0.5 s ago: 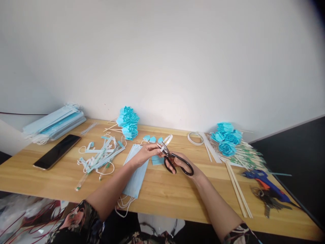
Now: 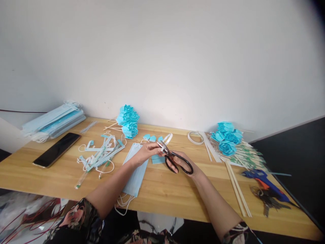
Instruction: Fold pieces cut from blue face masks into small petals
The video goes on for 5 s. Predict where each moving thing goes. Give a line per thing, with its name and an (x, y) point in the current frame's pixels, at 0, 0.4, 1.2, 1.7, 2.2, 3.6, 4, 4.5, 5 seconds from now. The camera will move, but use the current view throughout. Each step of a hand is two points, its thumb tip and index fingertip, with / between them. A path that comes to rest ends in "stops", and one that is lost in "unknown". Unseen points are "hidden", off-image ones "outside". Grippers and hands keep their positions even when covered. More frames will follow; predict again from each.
black scissors: (174, 159) (174, 158) (175, 159) (175, 158) (175, 158) (174, 165) (192, 160) (194, 174) (198, 175)
thin roll of white tape: (167, 140) (166, 140) (160, 135) (161, 136) (164, 139) (163, 138) (161, 137) (166, 142) (165, 141)
left hand: (163, 150)/(166, 153) (163, 149)/(165, 151) (156, 140)/(158, 146) (157, 143)/(160, 149) (160, 147)/(161, 154) (161, 145)/(162, 147) (159, 144)/(161, 146) (164, 150)/(165, 151) (164, 151)/(166, 151)
right hand: (175, 158)/(163, 157) (175, 157)/(164, 157) (178, 159)/(166, 158) (177, 159)/(166, 158) (177, 160)/(166, 158) (174, 170)/(164, 165) (198, 157)/(188, 153) (192, 156)/(191, 157) (170, 154)/(173, 161)

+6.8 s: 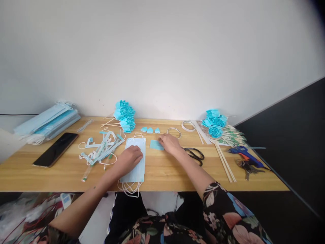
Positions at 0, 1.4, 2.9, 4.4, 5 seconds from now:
cut rectangle of blue mask: (157, 145) (154, 138) stops
right hand: (160, 142)/(159, 142) (159, 138)/(157, 133) (164, 133)/(161, 127) (159, 139)/(160, 137) (160, 137)/(159, 130)

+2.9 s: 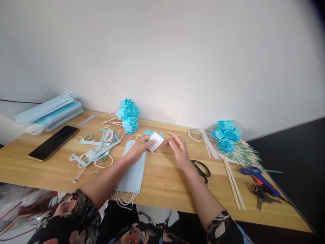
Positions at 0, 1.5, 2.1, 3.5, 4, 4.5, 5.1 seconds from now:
left hand: (157, 141)/(157, 142) (157, 147)/(161, 139) (157, 146)/(160, 136) (159, 142)/(157, 148) stops
right hand: (169, 142)/(166, 134) (162, 146)/(163, 144) (163, 145)/(163, 137) (161, 148)/(163, 134) (163, 146)/(163, 135) (162, 146)/(162, 144) (163, 145)/(164, 146)

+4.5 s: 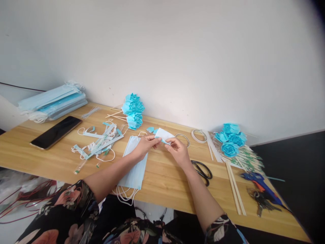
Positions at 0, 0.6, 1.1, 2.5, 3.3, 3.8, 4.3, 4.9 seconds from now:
right hand: (165, 145)/(166, 142) (167, 144)/(168, 145) (165, 145)/(167, 133) (163, 145)/(165, 135) (166, 144)/(160, 143) (166, 143)/(163, 137) (172, 143)/(169, 133) (165, 145)/(161, 145)

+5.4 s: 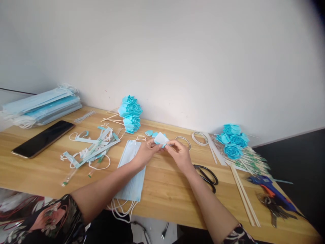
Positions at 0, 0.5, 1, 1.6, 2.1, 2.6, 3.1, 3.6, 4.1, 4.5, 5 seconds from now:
cut rectangle of blue mask: (161, 140) (162, 140) (161, 141) (166, 144) (167, 144) (165, 148) (166, 150) (163, 151) (161, 149) (161, 151) (163, 147)
left hand: (165, 145)/(166, 142) (166, 145)/(166, 142) (166, 146)/(165, 140) (162, 144)/(160, 132) (164, 145)/(164, 150) (163, 145)/(159, 154) (162, 148)/(158, 156) (163, 145)/(159, 153) (163, 143)/(161, 149) stops
right hand: (166, 146)/(166, 146) (167, 145)/(168, 146) (167, 145)/(168, 145) (163, 147)/(164, 136) (166, 145)/(166, 138) (168, 144)/(167, 143) (166, 147)/(166, 145) (167, 145)/(166, 144) (168, 147)/(162, 147) (168, 147)/(162, 147) (170, 142)/(165, 144)

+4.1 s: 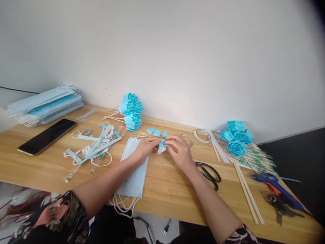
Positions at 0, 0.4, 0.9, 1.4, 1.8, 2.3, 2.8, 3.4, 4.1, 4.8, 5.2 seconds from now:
cut rectangle of blue mask: (162, 146) (162, 148) (164, 145) (168, 142) (166, 140) stops
right hand: (169, 144)/(163, 144) (169, 144)/(163, 144) (171, 139)/(166, 141) (169, 141)/(169, 145) (174, 139)/(171, 138) (168, 142)/(167, 140) (168, 143)/(168, 145) (168, 143)/(167, 146) (168, 142)/(168, 144) (168, 143)/(168, 142) (168, 143)/(166, 133)

